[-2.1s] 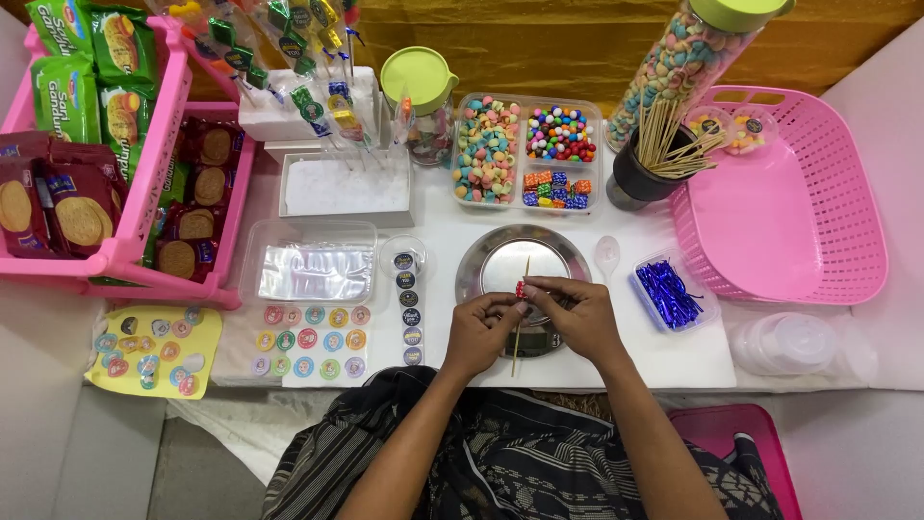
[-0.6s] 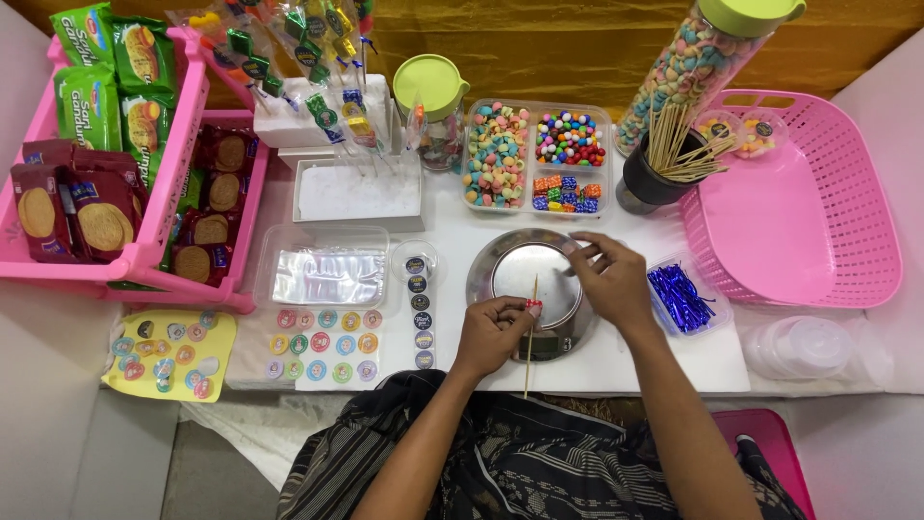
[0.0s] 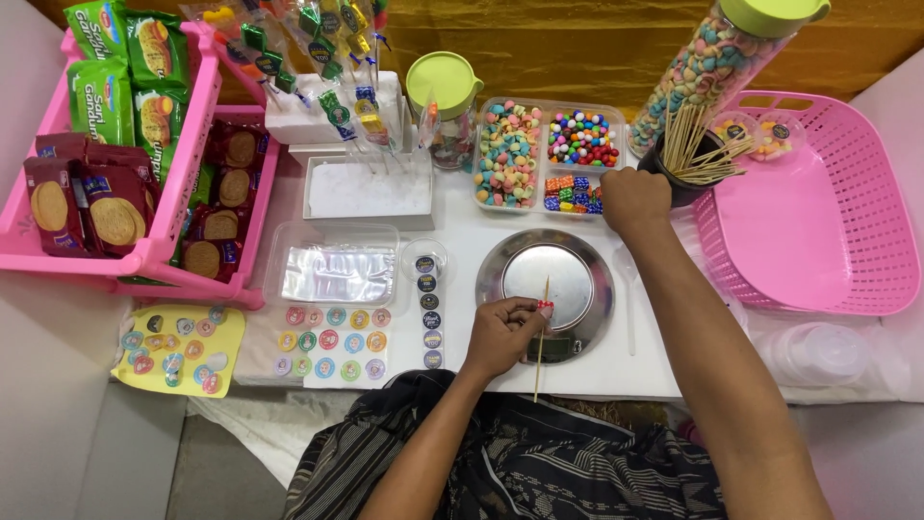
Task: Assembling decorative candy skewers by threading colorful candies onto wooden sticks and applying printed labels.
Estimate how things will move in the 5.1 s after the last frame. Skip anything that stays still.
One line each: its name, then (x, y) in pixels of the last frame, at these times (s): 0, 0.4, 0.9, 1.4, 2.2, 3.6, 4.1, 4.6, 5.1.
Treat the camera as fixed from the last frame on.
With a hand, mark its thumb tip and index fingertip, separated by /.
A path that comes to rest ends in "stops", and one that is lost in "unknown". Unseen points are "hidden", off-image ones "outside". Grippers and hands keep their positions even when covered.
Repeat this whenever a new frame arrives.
wooden skewer: (541, 338) (540, 338) (539, 338) (540, 334) (541, 336) (539, 342) (541, 345) (539, 349) (559, 326)
red dice candy: (544, 305) (546, 306) (543, 307) (550, 315) (551, 316) (549, 310) (550, 309) (547, 307) (571, 290)
orange dice candy: (598, 206) (593, 215) (596, 281) (572, 279) (573, 279) (555, 291) (553, 294) (551, 295) (576, 275)
right hand: (619, 196)/(616, 193) (590, 227)/(609, 216) (587, 289)/(590, 273) (578, 280)/(576, 266) (568, 282)/(574, 272) (560, 294)/(559, 282) (556, 297)/(555, 283) (553, 326)/(552, 285) (575, 306)/(577, 266)

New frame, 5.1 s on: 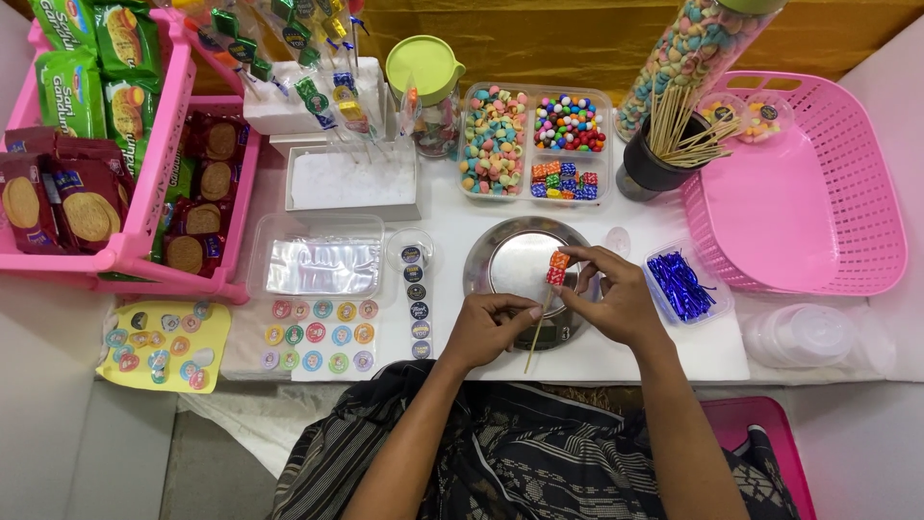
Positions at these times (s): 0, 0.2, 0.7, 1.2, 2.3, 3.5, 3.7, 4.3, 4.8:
wooden skewer: (544, 312) (544, 316) (538, 316) (535, 318) (531, 324) (528, 328) (528, 330) stops
red dice candy: (556, 276) (548, 280) (547, 282) (541, 289) (534, 300) (527, 307) stops
orange dice candy: (559, 260) (551, 266) (549, 267) (544, 274) (534, 287) (522, 291) stops
right hand: (560, 291)/(561, 251) (552, 293)/(552, 253) (551, 293)/(551, 256) (543, 301)/(545, 264) (540, 313)/(534, 278) (530, 320)/(524, 286) (530, 320)/(524, 286) (590, 169)/(583, 166) (574, 172)/(578, 170)

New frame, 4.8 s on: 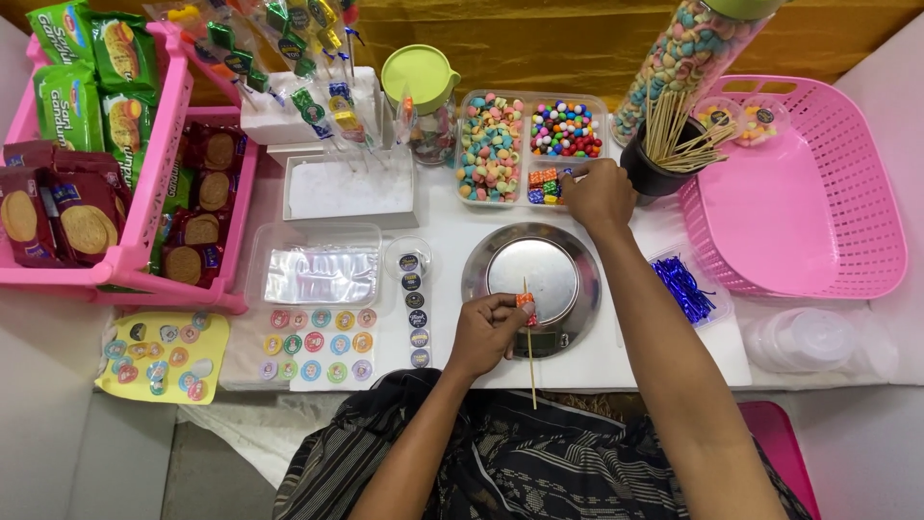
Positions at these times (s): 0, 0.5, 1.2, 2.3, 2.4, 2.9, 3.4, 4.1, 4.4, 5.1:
wooden skewer: (530, 344) (527, 341) (527, 339) (528, 341) (528, 341) (528, 344) (538, 341) (560, 306) (561, 291) (561, 290)
red dice candy: (531, 319) (528, 318) (533, 325) (532, 322) (532, 323) (531, 322) (535, 317) (539, 297) (541, 289) (544, 289)
blue dice candy: (569, 175) (573, 250) (537, 268) (527, 284) (527, 286) (524, 289) (531, 287) (512, 282) stops
left hand: (526, 310)/(525, 306) (525, 311)/(525, 306) (531, 320)/(529, 310) (529, 316)/(527, 309) (529, 315)/(527, 307) (527, 313)/(527, 307) (527, 313)/(513, 281) (532, 300)/(503, 269) (523, 301)/(512, 270) (519, 298)/(519, 276)
right hand: (572, 181)/(576, 179) (584, 256)/(577, 244) (543, 274)/(543, 261) (532, 293)/(530, 275) (531, 295)/(529, 277) (530, 337)/(523, 278) (535, 333)/(530, 281) (554, 312)/(554, 293) (559, 308)/(560, 290) (565, 293)/(564, 287)

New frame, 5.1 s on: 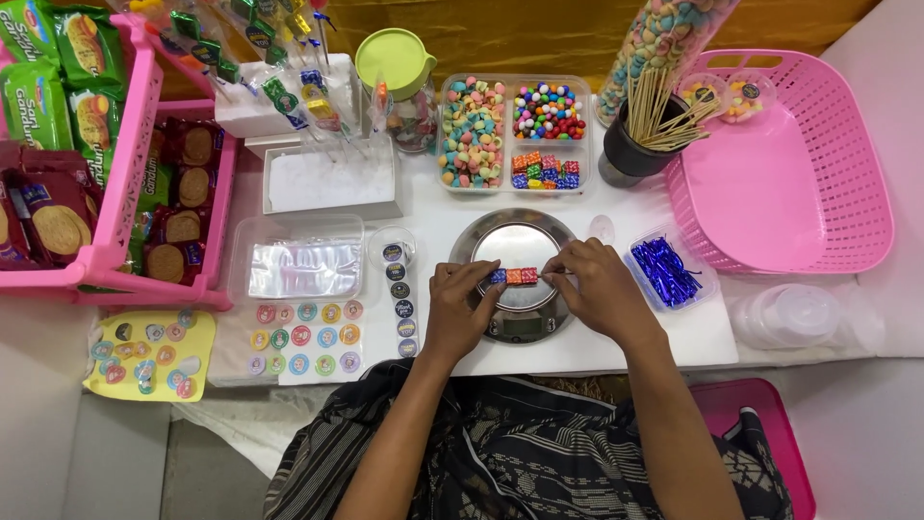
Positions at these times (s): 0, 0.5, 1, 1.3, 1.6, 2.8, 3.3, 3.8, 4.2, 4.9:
right hand: (550, 279)/(548, 273) (549, 280)/(548, 273) (547, 282)/(545, 270) (546, 283)/(544, 270) (546, 282)/(546, 269) (523, 287)/(524, 267) (523, 286)/(519, 267) (521, 285)/(517, 266) (524, 286)/(521, 260) (528, 292)/(527, 256)

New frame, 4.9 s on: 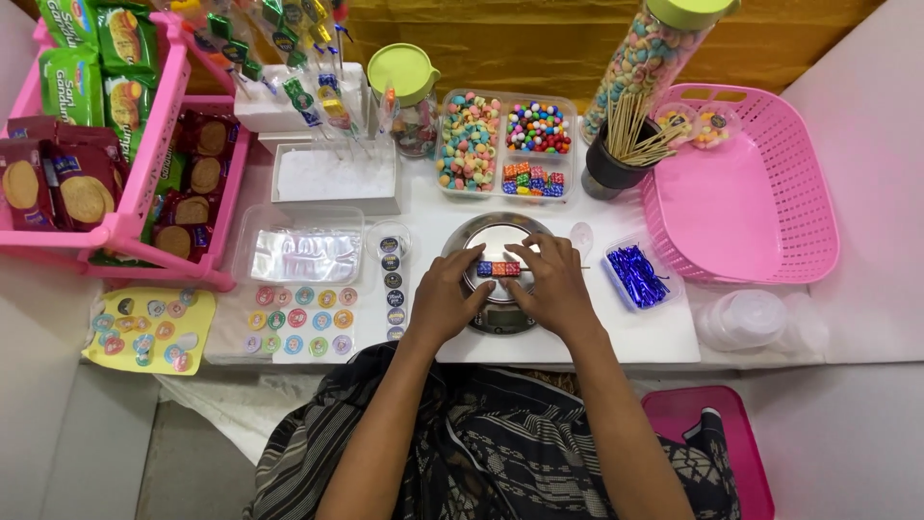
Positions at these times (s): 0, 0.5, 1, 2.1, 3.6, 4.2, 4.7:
left hand: (490, 287)/(482, 247) (490, 297)/(476, 252) (483, 317)/(464, 268) (491, 311)/(468, 266) (337, 247)/(330, 239) (320, 260)/(306, 255) (314, 260)/(303, 247)
right hand: (507, 284)/(507, 250) (507, 282)/(508, 248) (546, 283)/(551, 256) (566, 271)/(569, 259) (562, 278)/(569, 266) (554, 286)/(558, 278) (557, 285)/(561, 280)

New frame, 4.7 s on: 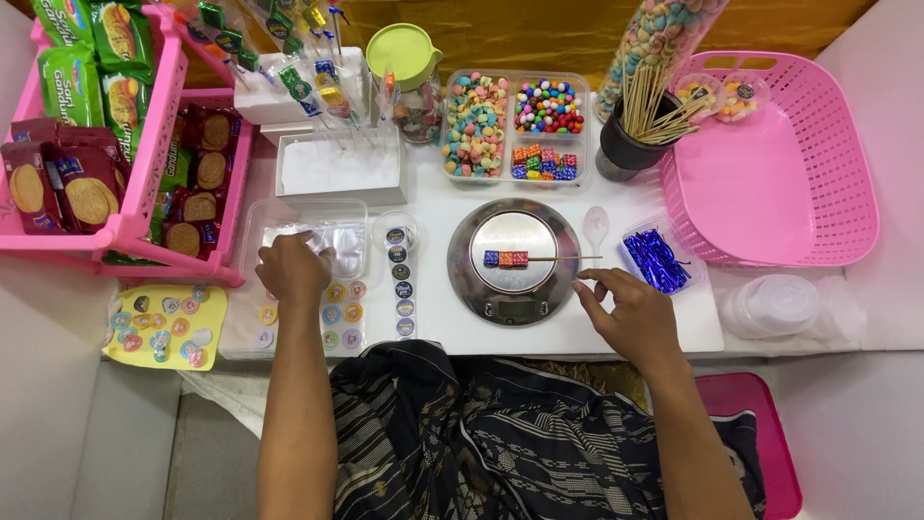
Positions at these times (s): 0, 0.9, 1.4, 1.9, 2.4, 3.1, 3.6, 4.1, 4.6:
clear plastic sleeve: (321, 251) (303, 190) (310, 191) (447, 239) (512, 294) (609, 264) (613, 241) (581, 235) (534, 269)
clear plastic sleeve: hidden hidden hidden hidden hidden (462, 303) (315, 247) (321, 249) (311, 250)
left hand: (323, 254)/(311, 241) (285, 206)/(282, 206) (298, 202)/(291, 210) (435, 250)/(421, 266) (496, 294)/(485, 308) (438, 292)/(465, 283) (305, 240)/(300, 230) (320, 244)/(307, 233) (497, 275)/(502, 248)
right hand: (578, 287)/(583, 280) (582, 283)/(587, 278) (579, 287)/(580, 281) (534, 305)/(541, 264) (538, 310)/(532, 286) (597, 272)/(607, 262) (617, 263)/(624, 257) (608, 270)/(614, 258) (584, 301)/(567, 277)

